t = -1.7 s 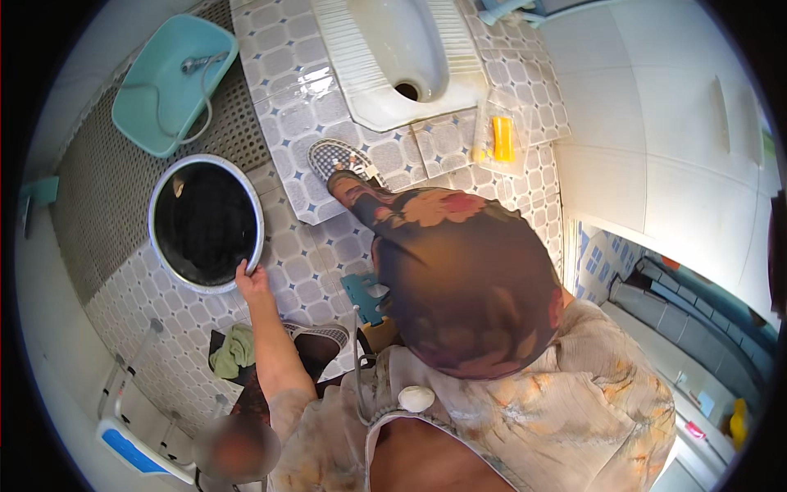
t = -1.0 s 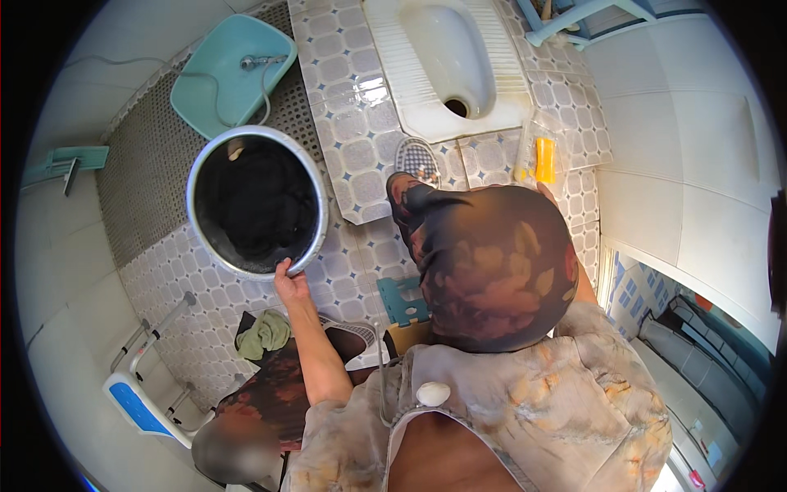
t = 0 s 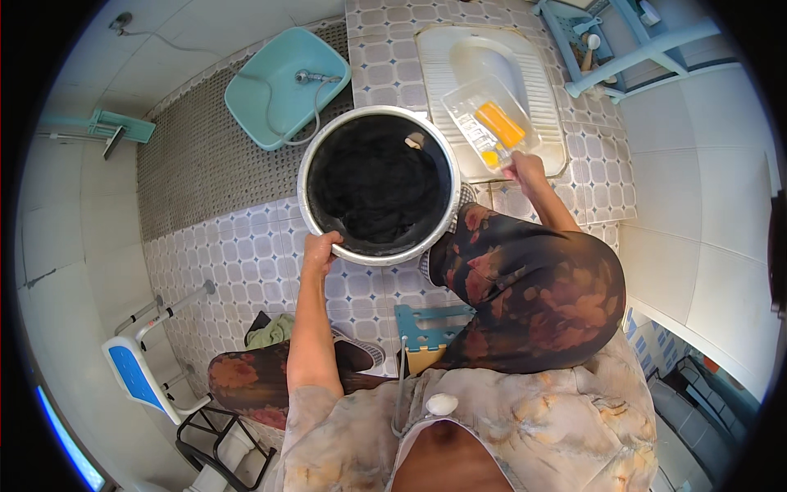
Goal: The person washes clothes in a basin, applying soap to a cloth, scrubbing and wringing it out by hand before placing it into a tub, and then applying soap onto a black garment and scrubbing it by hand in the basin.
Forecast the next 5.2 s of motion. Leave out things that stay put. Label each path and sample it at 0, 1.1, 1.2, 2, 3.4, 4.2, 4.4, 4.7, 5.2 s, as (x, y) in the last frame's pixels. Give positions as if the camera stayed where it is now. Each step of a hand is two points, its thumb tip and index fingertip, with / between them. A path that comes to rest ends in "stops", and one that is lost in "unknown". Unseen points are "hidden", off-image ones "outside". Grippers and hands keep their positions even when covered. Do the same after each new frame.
clear plastic soap box: (491, 123) (550, 193) (550, 192) (554, 197) stops
yellow soap bar: (499, 124) (559, 196) (558, 196) (561, 188) (562, 162) (409, 119) (401, 146) (388, 177) (379, 195)
black garment: (379, 186) (378, 193) (379, 193) (362, 191) (377, 199) (321, 232) (319, 231) (329, 218) (338, 229)
beige cloth: (414, 141) (400, 160) stops
left hand: (339, 236)/(338, 234) (355, 196)/(335, 173) (364, 187)/(346, 162) (316, 184)/(315, 162) (334, 178)/(330, 162) (302, 196)/(293, 170) (300, 198)/(289, 172) (318, 205)/(310, 180) (323, 172)/(318, 150)
right hand: (511, 154)/(509, 162) (563, 229)/(553, 239) (561, 229)/(551, 240) (551, 198)/(558, 174) (545, 159)/(544, 146) (420, 142)/(416, 130) (421, 165)/(423, 148) (397, 189)/(406, 178) (331, 156)/(331, 161)

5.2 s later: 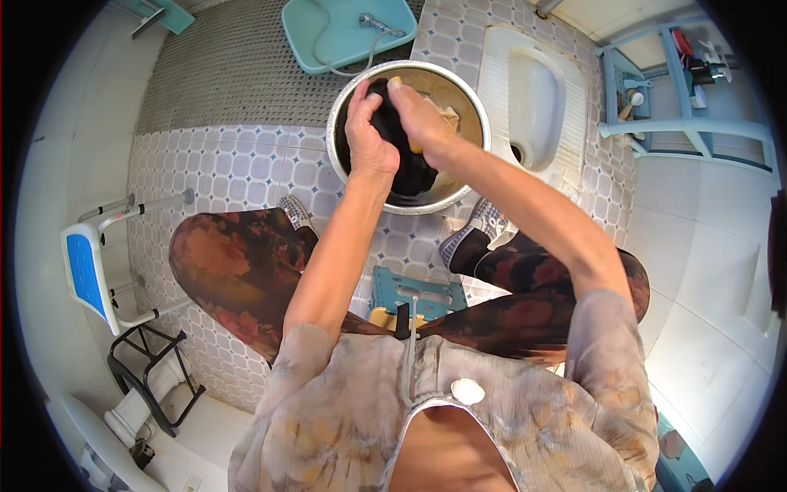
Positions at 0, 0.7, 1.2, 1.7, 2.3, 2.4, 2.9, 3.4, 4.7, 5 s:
yellow soap bar: (416, 144) (417, 142) (467, 99) (516, 32) (337, 163) (348, 135) (407, 141) (446, 147) (446, 124) (367, 187)
black garment: (400, 145) (375, 148) (381, 160) (407, 189) stops
beige cloth: (443, 118) (424, 119) (435, 123) (446, 78) (407, 122) (415, 122) (400, 128) (390, 131) (418, 111) (408, 136)
left hand: (371, 103)/(372, 82) (341, 129)/(339, 125) (366, 135)/(361, 130) (405, 111)/(406, 117) (384, 96)/(413, 80) (388, 102)/(414, 87) (343, 132)/(359, 104) (342, 101)/(390, 86) (381, 95)/(401, 100) (365, 112)/(393, 106)
right hand: (385, 91)/(377, 98) (426, 152)/(425, 121) (448, 102)/(439, 96) (491, 34)/(465, 7) (337, 178)/(325, 136) (343, 151)/(344, 110) (338, 150)/(333, 124) (445, 106)/(446, 95) (423, 106)/(398, 81) (347, 193)/(333, 171)

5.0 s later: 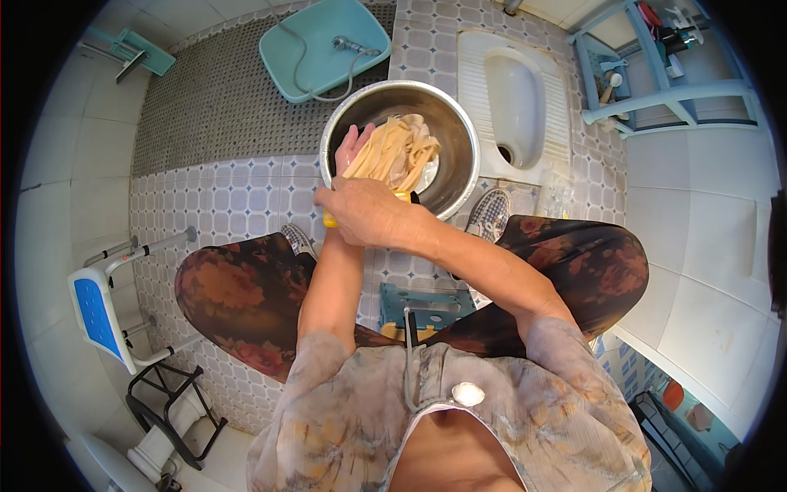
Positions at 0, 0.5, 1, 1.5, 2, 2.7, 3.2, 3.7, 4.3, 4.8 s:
yellow soap bar: (359, 209) (424, 162) (430, 156) (454, 164) (464, 149) (403, 163) (420, 182) (455, 137) hidden hidden
beige cloth: (392, 154) (401, 162) (393, 157) (372, 156) (397, 163) (397, 144) (388, 155) (395, 152) (391, 141) (388, 162)
left hand: (348, 136)/(375, 125) (373, 133)/(401, 118) (376, 160)/(387, 117) (332, 148)/(344, 108) (398, 146)/(376, 118) (346, 132)/(370, 124) (361, 114)/(382, 112) (373, 138)/(372, 146) (348, 136)/(367, 116) (353, 139)/(369, 124)
right hand: (340, 217)/(324, 197) (396, 112)/(399, 101) (405, 116)/(405, 102) (412, 156)/(406, 151) (404, 138)/(399, 133) (326, 164)/(325, 141) (382, 134)/(373, 134) (430, 97)/(422, 92) (321, 169)/(308, 154) (370, 141)/(384, 121)

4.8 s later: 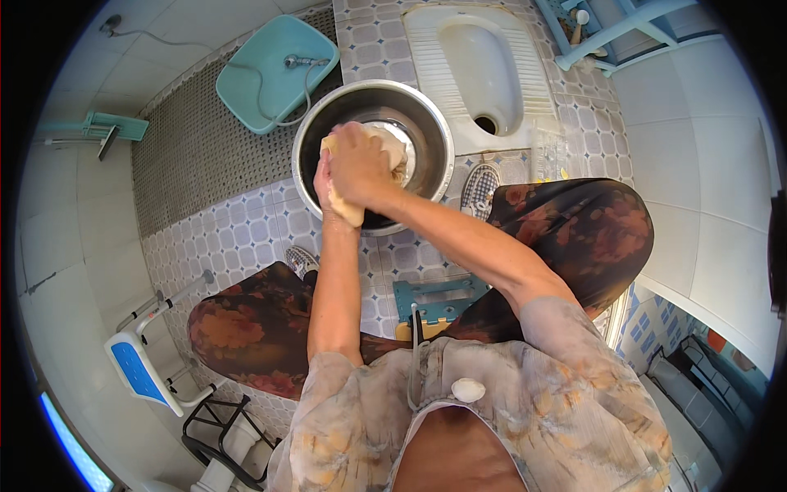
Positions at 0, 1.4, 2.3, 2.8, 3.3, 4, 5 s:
yellow soap bar: hidden (331, 206) (383, 167) (407, 151) (370, 184) hidden hidden
beige cloth: (366, 164) (336, 151) (352, 175) (369, 174) (359, 147) (351, 170) (373, 168)
left hand: (326, 151)/(339, 131) (328, 147)/(353, 130) (318, 149)/(336, 127) (324, 141)/(352, 130) (319, 157)/(327, 140) (321, 151)/(341, 132) (348, 167)/(348, 157)
right hand: (343, 148)/(354, 124) (297, 227)/(273, 202) (319, 146)/(309, 126) (342, 133)/(337, 145) (312, 188)/(298, 172) (345, 143)/(343, 125) (547, 158)/(556, 146)

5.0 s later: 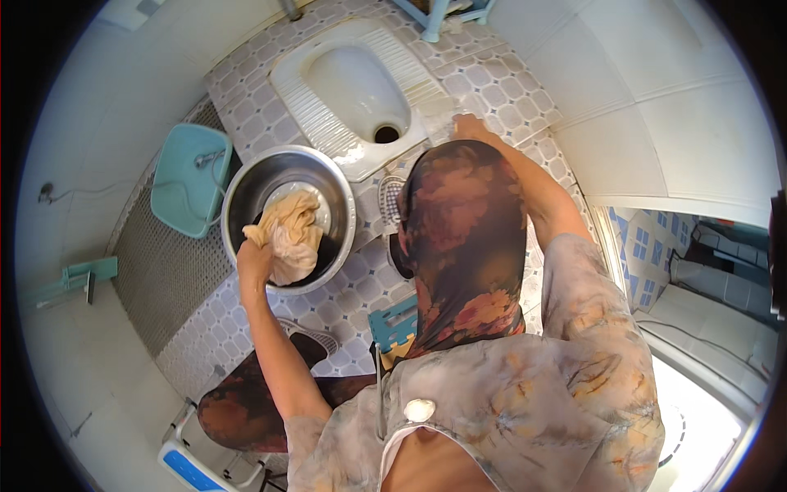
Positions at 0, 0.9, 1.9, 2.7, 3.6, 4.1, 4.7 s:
beige cloth: (289, 234) (262, 227) (284, 224) (307, 223) (295, 223) (245, 218) (271, 225)
left hand: (267, 243)/(266, 234) (240, 214)/(250, 215) (231, 218)/(247, 205) (279, 209)/(290, 199) (265, 201)/(279, 207) (206, 224)/(207, 210) (256, 211)/(266, 202)
right hand: (451, 137)/(456, 120) (267, 220)/(259, 217) (271, 214)/(290, 215) (264, 219)/(273, 217) (248, 193)/(263, 197) (285, 219)/(275, 206) (255, 220)/(260, 217)

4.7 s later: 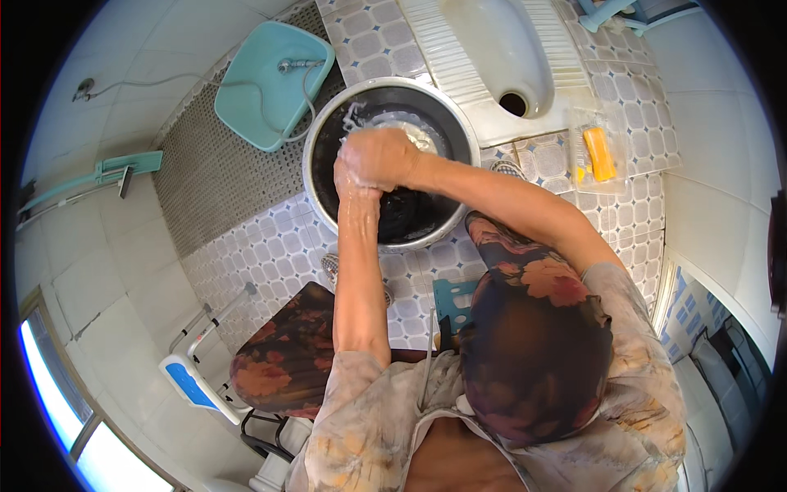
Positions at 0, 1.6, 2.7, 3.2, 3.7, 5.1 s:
beige cloth: (373, 165) (410, 164) (332, 164) (353, 174) (389, 162) (369, 187)
left hand: (357, 142)/(372, 135) (353, 172)/(361, 166) (262, 178)/(267, 154) (311, 157)/(332, 142) (356, 152)/(372, 147) (323, 146)/(337, 140)
right hand: (356, 155)/(361, 152) (337, 194)/(343, 186) (403, 172)/(402, 147) (322, 212)/(323, 208) (345, 191)/(355, 185) (342, 162)/(340, 146)

